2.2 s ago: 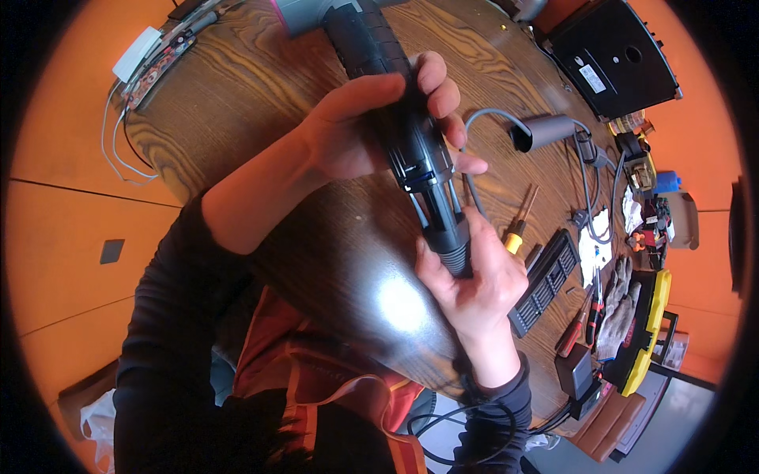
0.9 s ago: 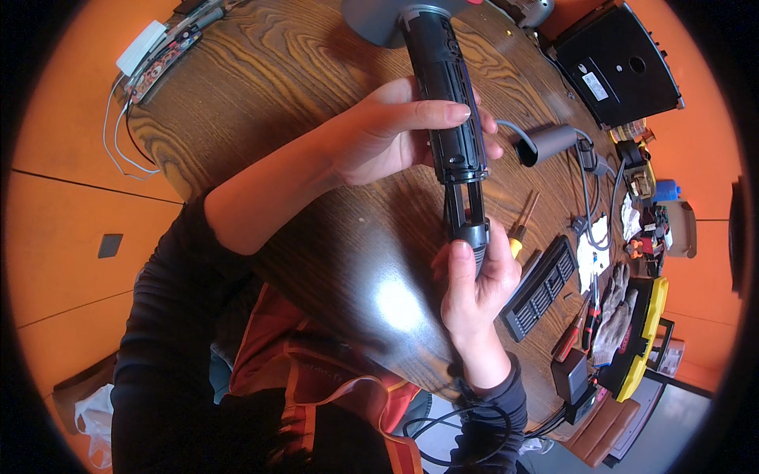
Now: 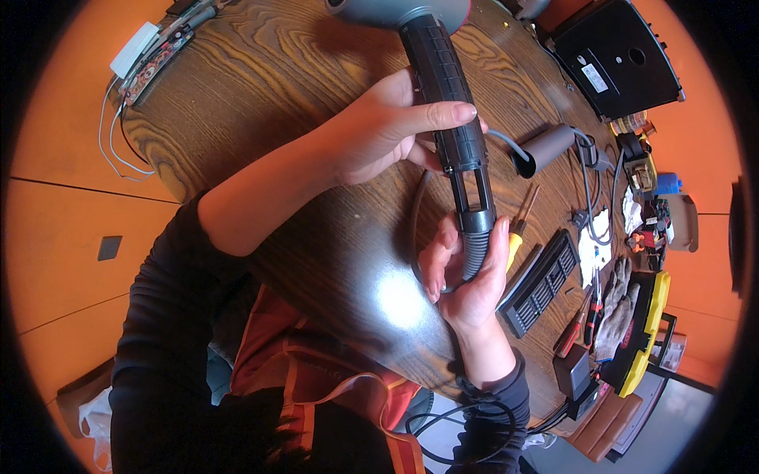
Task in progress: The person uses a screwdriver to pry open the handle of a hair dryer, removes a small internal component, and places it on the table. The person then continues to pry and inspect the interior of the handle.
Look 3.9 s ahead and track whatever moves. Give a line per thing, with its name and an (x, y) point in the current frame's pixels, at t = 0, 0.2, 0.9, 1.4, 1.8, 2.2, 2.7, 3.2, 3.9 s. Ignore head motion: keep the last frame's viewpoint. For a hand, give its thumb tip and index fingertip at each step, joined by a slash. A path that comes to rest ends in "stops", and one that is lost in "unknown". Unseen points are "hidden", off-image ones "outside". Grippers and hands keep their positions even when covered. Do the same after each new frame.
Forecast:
gray hair dryer with black handle: (444, 95) (443, 94) (434, 71) (453, 110) (456, 107) (446, 95) (425, 74) stops
yellow-handled screwdriver: (516, 236) (516, 236) (516, 236) (516, 236) (510, 250) (536, 292) (472, 322) (460, 305) (456, 302)
left hand: (470, 112)/(468, 102) (470, 115)/(466, 104) (452, 99)/(459, 71) (449, 124)/(475, 108) (457, 128)/(476, 114) (469, 112)/(462, 104) (451, 84)/(441, 85) (448, 89)/(435, 74) (451, 95)/(431, 68)
right hand: (513, 212)/(447, 243) (511, 213)/(447, 243) (512, 233)/(500, 236) (493, 298)/(503, 300) (490, 277)/(505, 284) (526, 323)/(542, 300) (467, 351)/(492, 330) (459, 332)/(480, 313) (474, 325)/(468, 297)

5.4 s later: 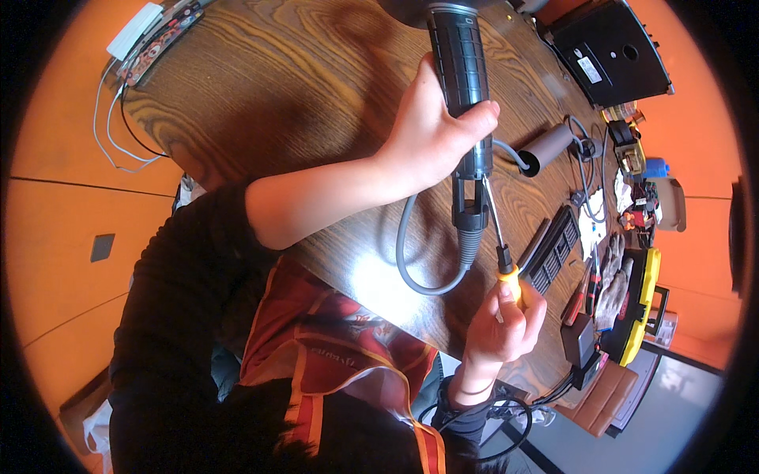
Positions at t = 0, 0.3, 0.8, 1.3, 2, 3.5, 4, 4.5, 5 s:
gray hair dryer with black handle: (461, 73) (428, 47) (445, 61) (451, 69) (450, 73) (453, 83) stops
yellow-handled screwdriver: (508, 270) (517, 249) (507, 235) (465, 251) stops
slim gray precision screwdriver: (535, 244) (535, 244) (535, 244) (525, 242) (550, 269) (501, 221) (499, 221) (498, 224) (502, 226)
small screwdriver bit: hidden hidden hidden hidden (545, 188) (479, 170) (480, 171) hidden hidden
left hand: (497, 111)/(468, 83) (450, 58)/(442, 57) (453, 79)/(446, 66) (467, 89)/(454, 72) (473, 88)/(455, 79) (481, 95)/(462, 95) (486, 108)/(456, 95) (485, 113)/(465, 98) (486, 116)/(463, 99)
right hand: (499, 281)/(510, 284) (499, 265)/(508, 262) (487, 251)/(503, 247) (507, 264)/(526, 255) (545, 246)/(554, 218) (510, 259)/(514, 240) (509, 258)/(510, 237) (508, 252)/(517, 236) (497, 250)/(515, 230)

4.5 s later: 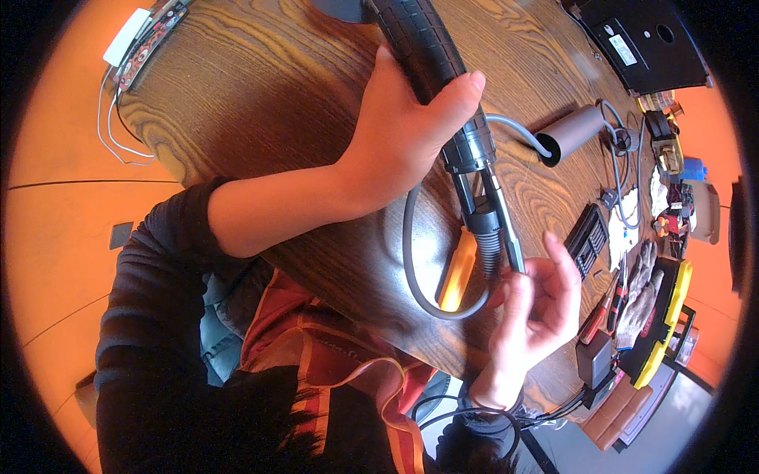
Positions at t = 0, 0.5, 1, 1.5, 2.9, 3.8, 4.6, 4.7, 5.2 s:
gray hair dryer with black handle: (429, 57) (431, 58) (432, 64) (430, 62) (441, 55) (539, 164) stops
slim gray precision screwdriver: (505, 230) (509, 233) (507, 230) (506, 230) (543, 173) (550, 184) (551, 193) (569, 208) (646, 292)
small screwdriver bit: hidden hidden hidden hidden (556, 141) (561, 141) (527, 64) (548, 135) (589, 235)
left hand: (485, 90)/(462, 72) (487, 94)/(460, 74) (473, 89)/(457, 81) (484, 96)/(455, 72) (446, 76)/(412, 57) (570, 132)/(565, 133) (537, 60)/(541, 59) (549, 119)/(549, 115) (590, 233)/(581, 226)
right hand: (515, 265)/(528, 246) (502, 261)/(526, 239) (500, 265)/(521, 249) (512, 260)/(525, 236) (541, 196)/(530, 181) (546, 218)/(544, 195) (540, 222)/(542, 207) (550, 238)/(561, 224) (647, 299)/(645, 289)

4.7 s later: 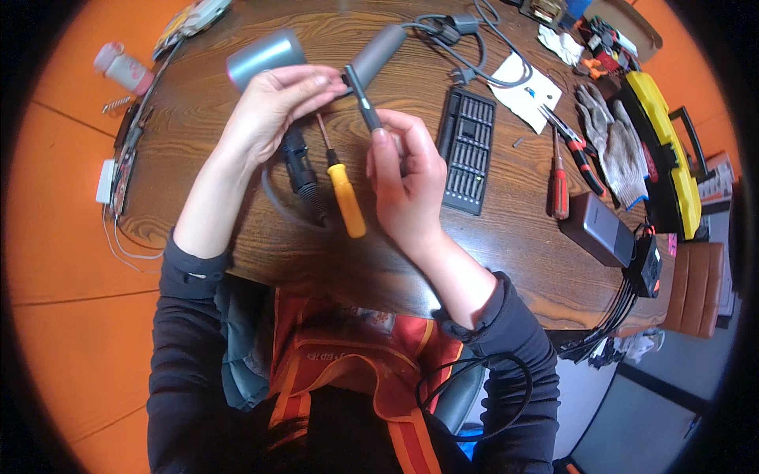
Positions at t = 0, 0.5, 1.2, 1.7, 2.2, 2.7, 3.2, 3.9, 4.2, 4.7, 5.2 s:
slim gray precision screwdriver: (365, 107) (603, 125) (583, 109) (583, 106) (580, 105) (588, 105) (580, 91) (432, 89) (426, 89) stops
small screwdriver bit: (336, 81) (469, 117) (468, 132) hidden hidden hidden hidden hidden hidden hidden hidden
small screwdriver bit: (517, 142) (517, 142) (517, 142) (517, 142) (517, 142) hidden hidden (391, 66) (385, 62) (372, 58) (371, 57)
left hand: (316, 72)/(330, 69) (463, 114)/(456, 117) (471, 133)/(458, 120) (426, 131)/(455, 127) (433, 141)/(453, 130) (518, 136)/(512, 128) (441, 51)/(444, 42) (390, 80)/(391, 66) (388, 73)/(392, 58) (371, 60)/(373, 50) (365, 53)/(377, 49)
right hand: (371, 138)/(372, 122) (607, 129)/(598, 123) (584, 116)/(575, 110) (582, 112)/(573, 107) (579, 110)/(570, 105) (584, 114)/(575, 108) (578, 103)/(568, 97) (451, 116)/(449, 105) (446, 114)/(444, 103) (435, 115)/(438, 105) (436, 116)/(437, 97)

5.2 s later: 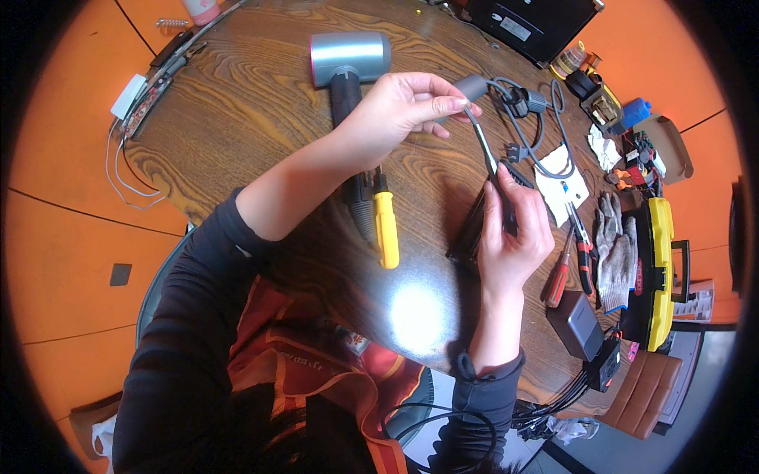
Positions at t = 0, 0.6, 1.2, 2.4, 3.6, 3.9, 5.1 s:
gray hair dryer with black handle: (345, 100) (349, 106) (352, 93) (372, 84) (343, 73) (322, 65) (338, 72)
slim gray precision screwdriver: (490, 160) (491, 156) (484, 160) (452, 190) (464, 241) (376, 261) (480, 188)
small screwdriver bit: (467, 111) (474, 114) (463, 115) hidden hidden (333, 253) (471, 122)
left hand: (457, 100)/(467, 102) (368, 55)/(344, 74) (365, 72)/(367, 85) (402, 85)/(402, 85) (359, 52)/(359, 63) (318, 34)/(333, 51) (333, 38)/(364, 63)
right hand: (491, 186)/(501, 171) (492, 189)/(502, 173) (484, 193)/(496, 175) (448, 218)/(461, 190) (446, 273)/(447, 229) (394, 265)/(390, 249) (473, 221)/(480, 192)

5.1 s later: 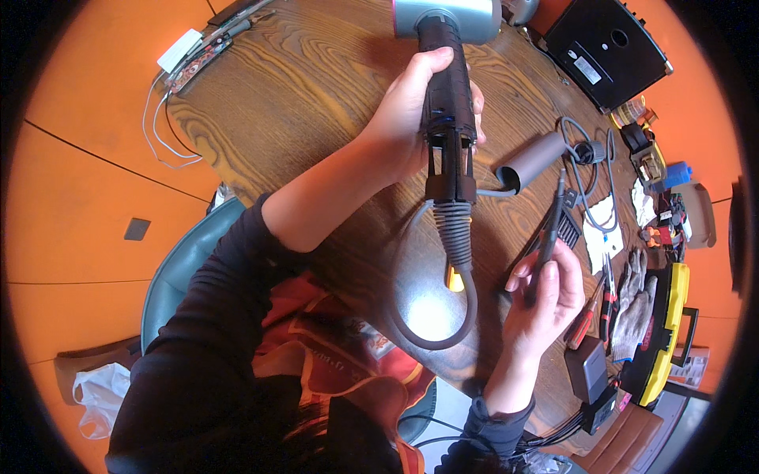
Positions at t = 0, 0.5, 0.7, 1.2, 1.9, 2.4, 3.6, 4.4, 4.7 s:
gray hair dryer with black handle: (446, 83) (423, 88) (426, 93) (442, 108) (438, 101) (432, 101) (436, 108) stops
slim gray precision screwdriver: (550, 232) (510, 222) (502, 223) (487, 226) (489, 227) (488, 227) (500, 234) stops
small screwdriver bit: (563, 173) (494, 166) (485, 168) (464, 170) (467, 169) (471, 170) hidden hidden hidden
left hand: (446, 46)/(465, 78) (430, 53)/(438, 68) (433, 57)/(441, 71) (461, 78)/(471, 90) (455, 69)/(455, 115) (448, 74)/(449, 81) (453, 85)/(457, 106) (459, 95)/(463, 112) (457, 94)/(466, 110)
right hand: (538, 262)/(548, 236) (516, 255)/(521, 229) (503, 260)/(510, 237) (488, 261)/(495, 238) (497, 255)/(499, 235) (499, 261)/(498, 237) (505, 260)/(509, 239) stops

